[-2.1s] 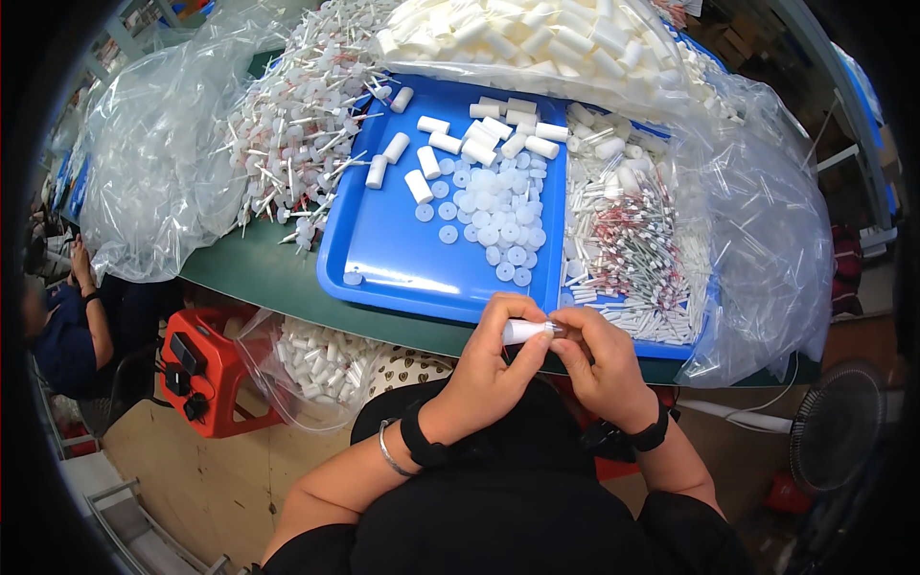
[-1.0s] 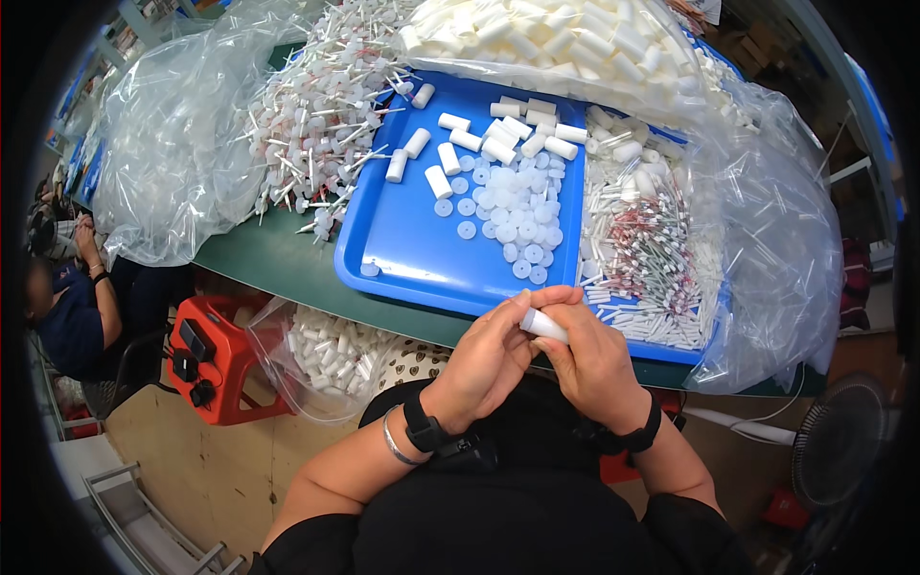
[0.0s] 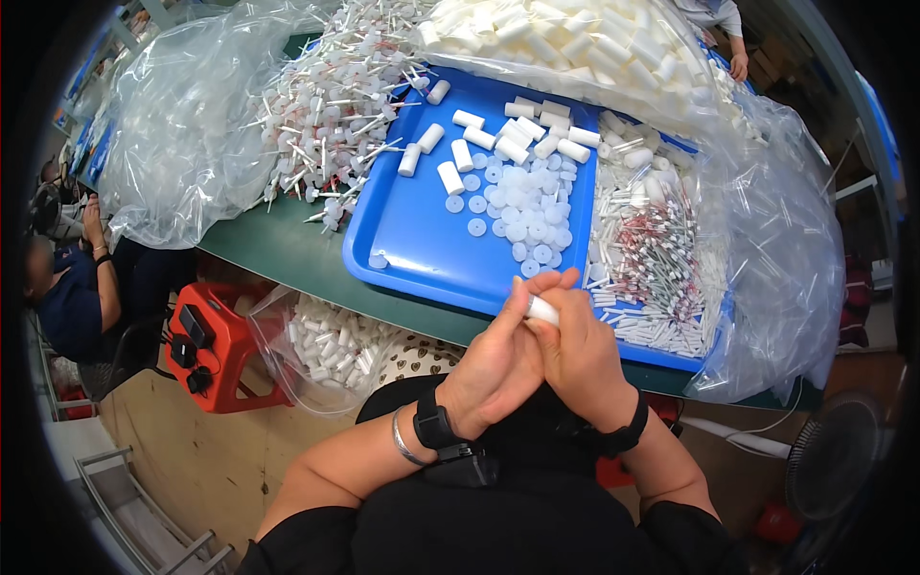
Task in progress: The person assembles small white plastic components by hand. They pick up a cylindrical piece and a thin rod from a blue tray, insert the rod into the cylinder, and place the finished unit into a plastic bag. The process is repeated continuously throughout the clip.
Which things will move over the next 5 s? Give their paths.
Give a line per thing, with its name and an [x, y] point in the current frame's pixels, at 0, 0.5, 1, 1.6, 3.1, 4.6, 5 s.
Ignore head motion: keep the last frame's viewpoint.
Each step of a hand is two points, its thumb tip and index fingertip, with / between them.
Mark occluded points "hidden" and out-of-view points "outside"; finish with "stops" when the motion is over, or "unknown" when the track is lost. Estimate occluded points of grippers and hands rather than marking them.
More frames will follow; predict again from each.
white plastic cylinder assembly: [543, 310] [542, 306] [527, 328] [517, 323] hidden hidden hidden
left hand: [515, 282]/[562, 273] [505, 279]/[551, 268] [512, 286]/[562, 291] [499, 287]/[550, 278] [525, 278]/[530, 261] [548, 304]/[562, 287] [551, 311]/[572, 304]
right hand: [533, 322]/[548, 297] [533, 315]/[533, 307] [513, 338]/[523, 317] [503, 338]/[515, 315] [673, 303]/[681, 288] [588, 324]/[594, 312] [576, 325]/[571, 319]

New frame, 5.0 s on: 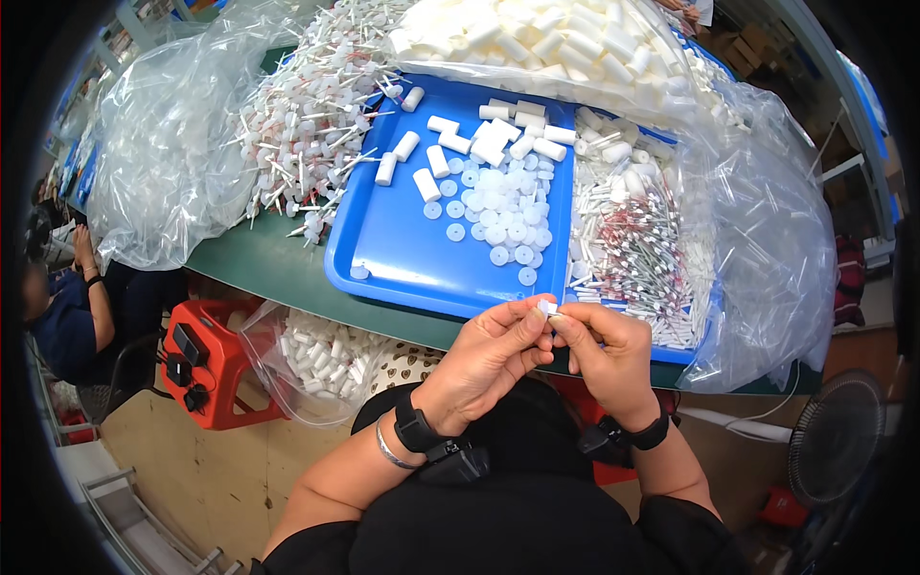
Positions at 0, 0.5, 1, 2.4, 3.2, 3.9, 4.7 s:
white plastic cylinder: [425, 184] [425, 184] [425, 184] [425, 184] [494, 272] [535, 307] [534, 337]
thin white-tipped rod: [555, 313] [550, 310] [554, 307] [455, 260] [489, 302] [535, 308] [545, 347]
translucent plastic disc: [545, 306] [521, 293] [525, 291] [424, 250] [465, 275] [521, 295] [514, 324]
left hand: [532, 311]/[553, 304] [509, 290]/[528, 281] [518, 289]/[535, 281] [409, 253]/[433, 234] [449, 276]/[477, 256] [509, 298]/[525, 279] [540, 324]/[552, 322]
right hand: [558, 324]/[554, 318] [622, 322]/[620, 313] [608, 309]/[612, 301] [444, 205]/[453, 192] [495, 280]/[487, 262] [549, 309]/[553, 306] [718, 252]/[714, 229]

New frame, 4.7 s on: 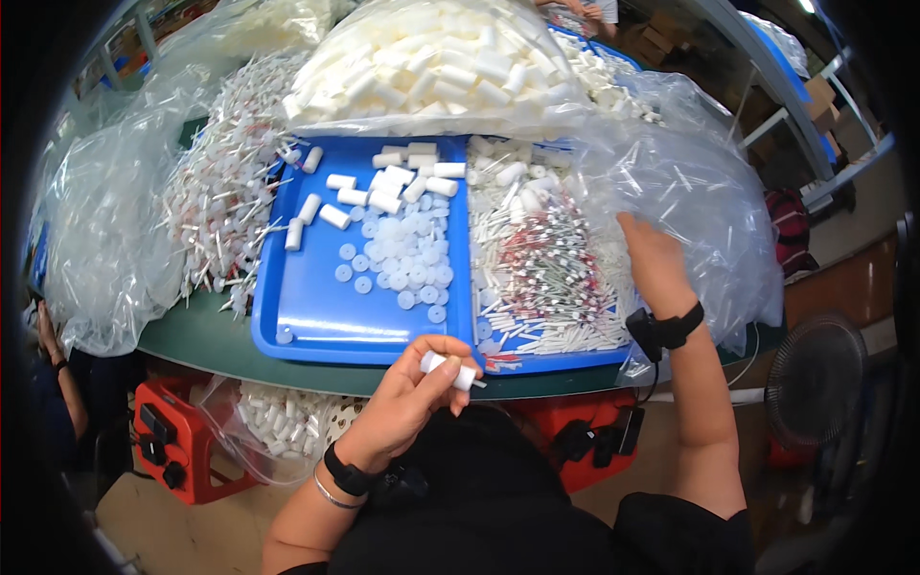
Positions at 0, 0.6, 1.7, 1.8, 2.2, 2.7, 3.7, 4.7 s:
white plastic cylinder: [450, 371] [445, 363] [431, 347] [430, 348] [437, 356] [441, 354] [421, 357] [383, 394]
thin white-tipped rod: [463, 378] [463, 364] [451, 346] [450, 347] hidden hidden hidden hidden
translucent plastic disc: [428, 362] [422, 363] [407, 349] [406, 351] [418, 360] [422, 357] hidden hidden
clear plastic cap: hidden hidden [484, 336] [485, 340] [470, 355] hidden hidden hidden
left hand: [452, 359]/[466, 353] [451, 359]/[459, 353] [428, 336]/[442, 333] [425, 336]/[437, 331] [451, 364]/[451, 334] [410, 336]/[450, 308] [386, 339]/[432, 307] [353, 367]/[395, 366]
right hand: [637, 246]/[629, 225] [633, 248]/[630, 232] [499, 359]/[490, 328] [492, 361]/[481, 332] [470, 363]/[459, 342] [439, 366]/[435, 338] [420, 368]/[417, 346] [380, 418]/[386, 386]

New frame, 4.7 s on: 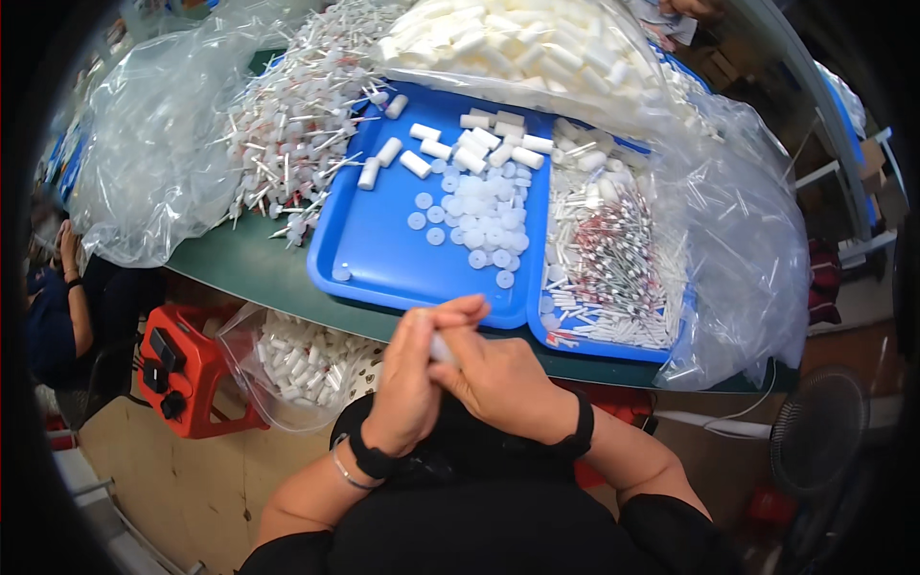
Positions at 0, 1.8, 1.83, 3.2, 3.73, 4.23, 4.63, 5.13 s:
thin white-tipped rod: hidden [531, 309] [531, 310] [516, 315] [515, 327] [526, 302] [527, 306] [474, 288]
translucent plastic disc: hidden [485, 293] [485, 294] [483, 295] [489, 302] [492, 286] [508, 297] [443, 268]
left hand: [417, 316]/[461, 322] [465, 279]/[500, 281] [466, 280]/[500, 281] [474, 284]/[498, 289] [477, 291]/[496, 294] [485, 280]/[503, 274] [498, 293]/[514, 280] [430, 265]/[455, 254]
right hand: [432, 374]/[443, 342] [545, 315]/[548, 309] [545, 316]/[548, 310] [594, 298]/[591, 288] [580, 310]/[581, 311] [562, 326]/[563, 313] [537, 318]/[537, 316] [482, 183]/[497, 181]

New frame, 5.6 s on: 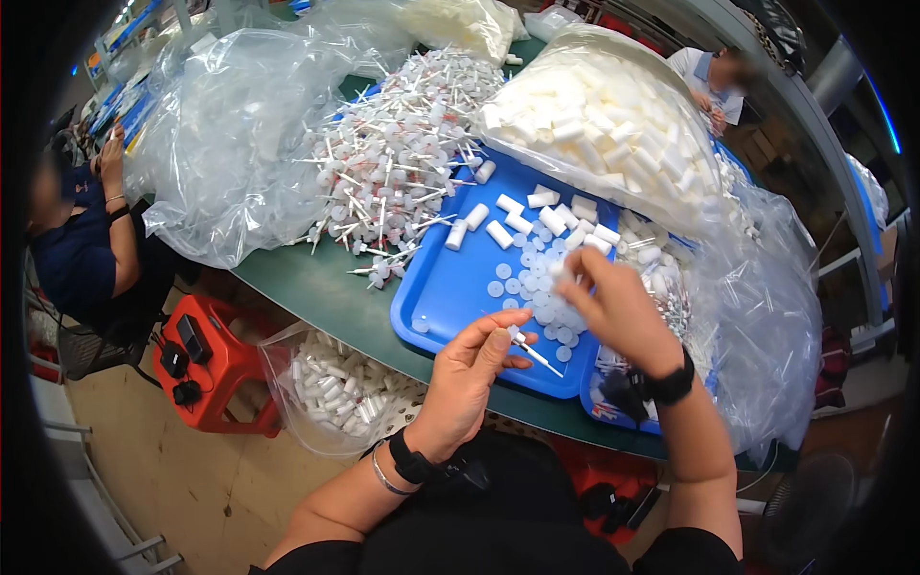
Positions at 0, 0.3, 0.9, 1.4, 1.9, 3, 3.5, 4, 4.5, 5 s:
white plastic cylinder: [562, 270] [572, 365] [577, 394] [578, 408] [570, 412] [562, 412] [561, 398] [549, 388] [537, 394] [520, 403]
thin white-tipped rod: [539, 358] [566, 392] [585, 393] [584, 409] [582, 425] hidden hidden hidden hidden hidden
translucent plastic disc: [512, 333] [552, 367] [563, 377] [571, 403] [554, 400] hidden hidden hidden hidden hidden
left hand: [503, 331]/[526, 320] [547, 365]/[563, 353] [555, 373]/[569, 369] [574, 413]/[585, 374] [579, 411]/[584, 399] [574, 427]/[594, 383] [552, 375]/[582, 362] [526, 357]/[565, 342] [521, 357]/[560, 354] [499, 369]/[551, 373]
right hand: [564, 287]/[575, 278] [571, 383]/[567, 362] [571, 404]/[590, 396] [596, 414]/[596, 401] [706, 336]/[716, 322] [568, 423]/[567, 401] [557, 408]/[568, 384] [539, 399]/[550, 377] [546, 393]/[524, 407] [518, 413]/[514, 396]

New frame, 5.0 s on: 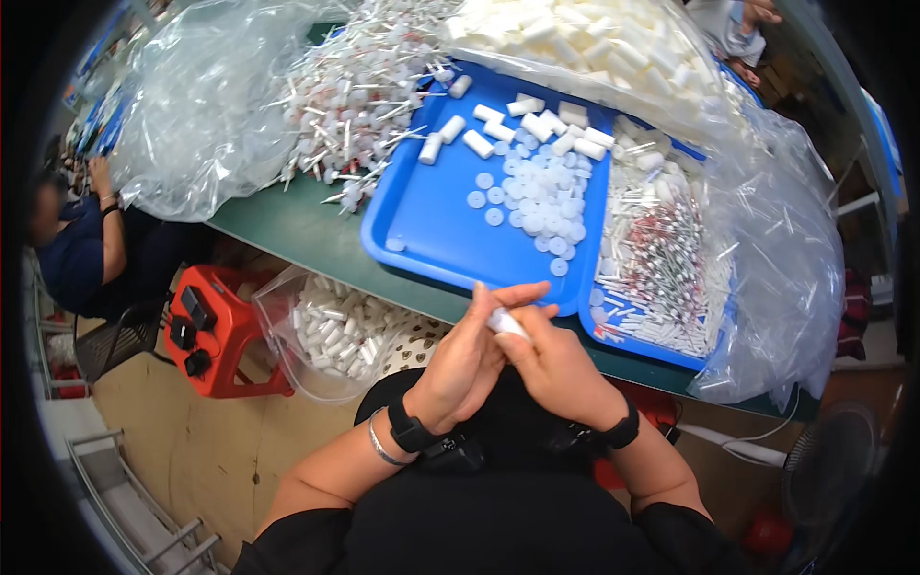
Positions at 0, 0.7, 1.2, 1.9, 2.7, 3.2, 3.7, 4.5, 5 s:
translucent plastic disc: [559, 267] [559, 267] [559, 267] [576, 279] [569, 290] [572, 297] [575, 298] [567, 288] [558, 264]
thin white-tipped rod: hidden hidden hidden [678, 273] [629, 281] [591, 300] [584, 304] [591, 307] [587, 278]
left hand: [479, 284]/[541, 288] [325, 304]/[325, 283] [560, 278]/[566, 258] [566, 280]/[584, 264] [558, 286]/[577, 274] [562, 292]/[577, 283] [564, 299]/[582, 297] [559, 283]/[570, 283] [552, 260]/[563, 261]
right hand: [505, 336]/[503, 317] [648, 310]/[651, 305] [667, 288]/[670, 284] [716, 266]/[702, 256] [664, 270]/[652, 263] [602, 311]/[603, 296] [591, 316]/[590, 304] [632, 309]/[637, 314] [627, 301]/[629, 290]

